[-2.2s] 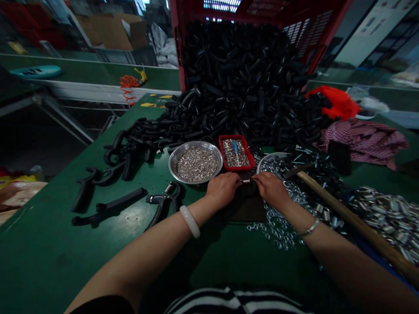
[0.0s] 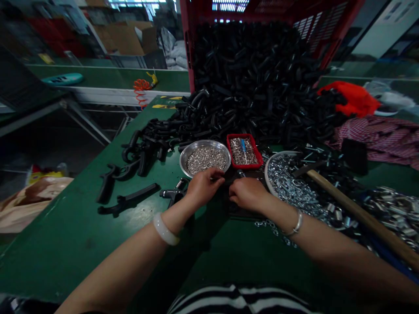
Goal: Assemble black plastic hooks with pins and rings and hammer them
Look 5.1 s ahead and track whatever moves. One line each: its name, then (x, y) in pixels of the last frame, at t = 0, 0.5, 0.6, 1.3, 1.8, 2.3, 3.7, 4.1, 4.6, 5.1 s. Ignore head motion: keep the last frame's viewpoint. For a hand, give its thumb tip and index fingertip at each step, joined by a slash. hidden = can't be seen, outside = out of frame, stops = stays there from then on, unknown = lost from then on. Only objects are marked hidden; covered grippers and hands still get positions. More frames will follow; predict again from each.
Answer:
wooden-handled hammer: (352, 208) (352, 208) (352, 208) (352, 208) (352, 208) (352, 208) (352, 208) (348, 205) (347, 202) (333, 202)
black plastic hook assembly with metal fitting: (234, 180) (234, 180) (233, 181) (234, 180) (245, 183) (243, 182) (251, 184) stops
left hand: (223, 180)/(224, 174) (220, 183)/(221, 178) (219, 183)/(220, 178) (220, 184)/(221, 180) (239, 183)/(240, 178) (237, 180)/(239, 177) (251, 189)/(271, 185) (248, 184)/(250, 181) (253, 201)/(254, 185) (249, 204)/(255, 184)
right hand: (232, 198)/(232, 197) (233, 196)/(229, 195) (232, 196)/(227, 196) (232, 194)/(230, 194) (256, 185)/(254, 184) (254, 185)/(251, 184) (260, 200)/(255, 191) (351, 209)/(356, 210) (352, 219)/(341, 202) (335, 229)/(331, 201)

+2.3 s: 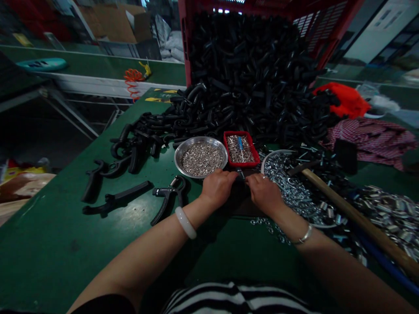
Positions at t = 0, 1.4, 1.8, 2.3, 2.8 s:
wooden-handled hammer: (345, 208) (345, 208) (341, 203) (341, 201) (329, 201)
black plastic hook assembly with metal fitting: (240, 181) (248, 183) stops
left hand: (234, 179)/(236, 176) (248, 187)/(268, 183) (245, 183)/(247, 179) (250, 200)/(251, 184) (246, 203)/(252, 183)
right hand: (251, 184)/(248, 183) (257, 199)/(252, 190) (344, 208)/(348, 209) (346, 218)/(334, 201) (330, 228)/(327, 201)

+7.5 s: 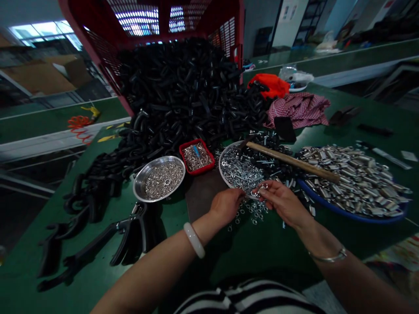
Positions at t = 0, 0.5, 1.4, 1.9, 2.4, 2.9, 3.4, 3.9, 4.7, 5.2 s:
black plastic hook handle: hidden hidden hidden hidden (215, 146) (210, 147) (211, 172) (213, 187) (210, 195) (212, 193)
metal spring with ring ends: (261, 188) (264, 192) (233, 185) (232, 176) (247, 160) (252, 150) (225, 152) (217, 158) (216, 173) (217, 182)
left hand: (242, 199)/(245, 198) (247, 207)/(251, 206) (226, 185)/(225, 186) (229, 184)/(227, 187) (214, 141)/(212, 142) (212, 137)/(216, 144) (209, 169)/(215, 173) (213, 171)/(220, 180) (211, 176)/(216, 186) (207, 178)/(215, 185)
right hand: (259, 192)/(260, 186) (261, 195)/(262, 190) (236, 181)/(238, 183) (230, 177)/(234, 170) (245, 162)/(246, 161) (250, 150)/(253, 149) (227, 145)/(229, 148) (218, 156)/(221, 154) (219, 168)/(222, 171) (223, 193)/(220, 192)

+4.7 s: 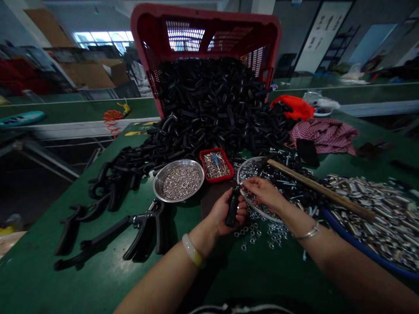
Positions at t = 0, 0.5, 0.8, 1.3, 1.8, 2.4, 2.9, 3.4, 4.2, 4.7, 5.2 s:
black plastic hook handle: (232, 208) (233, 206) (236, 207) (235, 206) (232, 205) (234, 209) (236, 210) (233, 210) (235, 213) (219, 201) (220, 199)
metal spring with ring ends: (240, 186) (238, 195) (238, 187) (239, 186) (235, 188) (238, 190) (239, 192) (230, 191) (233, 193) (221, 182) (220, 180)
small black knob with bolt: hidden hidden hidden hidden hidden hidden hidden (290, 191) (249, 192) (228, 203) (227, 199)
left hand: (235, 188)/(240, 200) (228, 189)/(237, 198) (233, 190)/(243, 199) (233, 189)/(242, 195) (230, 190)/(237, 193) (235, 192)/(244, 196) (238, 193)/(246, 195) (234, 188)/(238, 194) (236, 189)/(241, 199) (216, 188)/(229, 199) (217, 189)/(230, 198)
right hand: (245, 182)/(245, 185) (244, 208)/(240, 206) (249, 188)/(240, 181) (245, 195)/(236, 183) (245, 199)/(235, 197) (248, 195)/(242, 188) (245, 189)/(242, 192) (287, 193)/(280, 190) (246, 197)/(246, 193) (230, 209)/(234, 199) (231, 207)/(233, 199)

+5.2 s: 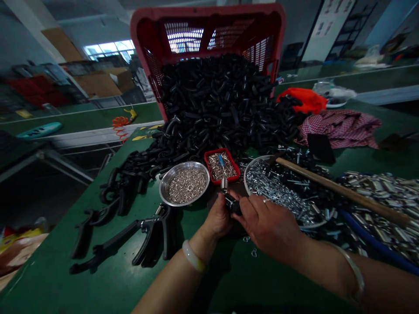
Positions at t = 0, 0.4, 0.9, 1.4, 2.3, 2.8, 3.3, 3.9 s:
wooden-handled hammer: (329, 184) (321, 186) (329, 185) (329, 185) (329, 185) (324, 181) (317, 178) (312, 197)
black plastic hook handle: (225, 203) (224, 197) (223, 214) (223, 215) (228, 205) (224, 201) stops
metal spring with ring ends: (224, 183) (223, 181) (220, 192) (220, 192) (241, 202) stops
small black knob with bolt: (232, 203) (238, 193) (237, 197) (234, 197) (234, 205) stops
left hand: (221, 193)/(235, 201) (233, 192)/(233, 190) (229, 189)/(230, 197) (228, 190)/(230, 200) (238, 218)/(226, 199) (217, 167)/(215, 164) (217, 161)/(216, 160) (232, 191)/(230, 191)
right hand: (236, 213)/(239, 203) (240, 185)/(246, 211) (236, 194)/(239, 200) (234, 198)/(239, 202) (239, 203)/(238, 200) (314, 177)/(318, 178) (310, 179)/(315, 176) (308, 201)/(313, 192)

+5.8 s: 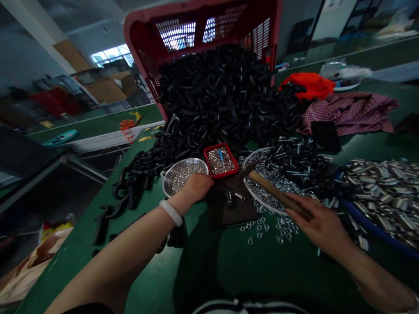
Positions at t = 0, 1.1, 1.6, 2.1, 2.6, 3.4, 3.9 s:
wooden-handled hammer: (283, 198) (285, 198) (284, 198) (279, 199) (276, 198) (304, 184) (304, 184)
black plastic hook handle: (221, 193) (221, 193) (221, 193) (220, 196) (221, 197) (225, 196) (214, 202)
metal spring with ring ends: (239, 196) (239, 196) (239, 196) (239, 196) (239, 196) (238, 184) (227, 183)
left hand: (208, 185)/(208, 187) (230, 186)/(230, 184) (228, 187)/(229, 184) (231, 210)/(226, 187) (232, 212)/(224, 190) (243, 205)/(223, 182) (145, 176)/(148, 170)
right hand: (289, 210)/(285, 194) (292, 211)/(288, 195) (292, 211)/(288, 195) (286, 210)/(280, 194) (286, 212)/(270, 197) (234, 177)/(229, 182) (216, 186)/(221, 191)

